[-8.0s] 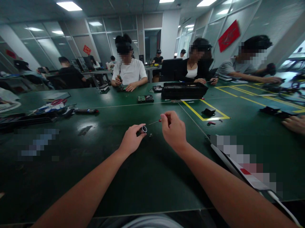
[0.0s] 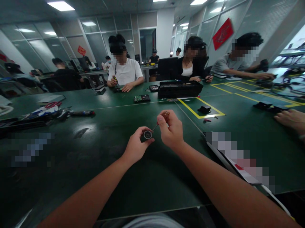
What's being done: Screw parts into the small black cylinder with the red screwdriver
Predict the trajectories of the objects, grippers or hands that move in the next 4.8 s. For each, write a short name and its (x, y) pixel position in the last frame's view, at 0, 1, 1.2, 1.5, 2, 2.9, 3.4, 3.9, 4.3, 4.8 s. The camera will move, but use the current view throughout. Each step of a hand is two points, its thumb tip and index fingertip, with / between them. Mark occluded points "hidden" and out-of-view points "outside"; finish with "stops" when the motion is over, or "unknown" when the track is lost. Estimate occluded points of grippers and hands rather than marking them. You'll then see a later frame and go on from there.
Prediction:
red screwdriver: (158, 124) (155, 121) (154, 121) (154, 123) stops
left hand: (153, 139)/(151, 131) (149, 137)/(149, 127) (149, 137)/(148, 127) (150, 138)/(149, 128) (149, 138)/(148, 128) (146, 137)/(146, 127) stops
right hand: (160, 116)/(159, 119) (153, 119)/(152, 116) (153, 121)/(152, 109) (151, 122)/(149, 116) (155, 120)/(151, 112) (156, 118)/(154, 109) (156, 117)/(155, 110) (157, 115)/(154, 112) (152, 117)/(153, 122) (157, 117)/(152, 117)

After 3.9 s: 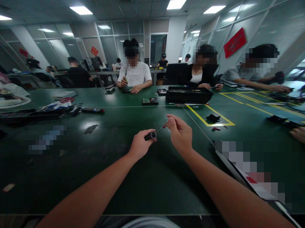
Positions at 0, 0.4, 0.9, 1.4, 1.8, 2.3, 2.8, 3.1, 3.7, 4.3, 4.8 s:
right hand: (170, 119)/(166, 116) (164, 120)/(164, 125) (168, 120)/(162, 120) (177, 116)/(172, 122) (170, 118)/(167, 122) (166, 119)/(165, 124) (165, 122)/(164, 126) (166, 120)/(164, 121) (169, 119)/(168, 121) (172, 118)/(169, 121) (168, 118)/(168, 122)

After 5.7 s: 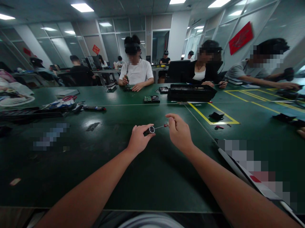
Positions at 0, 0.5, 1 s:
red screwdriver: (166, 125) (166, 124) (170, 121)
right hand: (171, 118)/(165, 117) (169, 119)/(168, 117) (177, 114)/(173, 118)

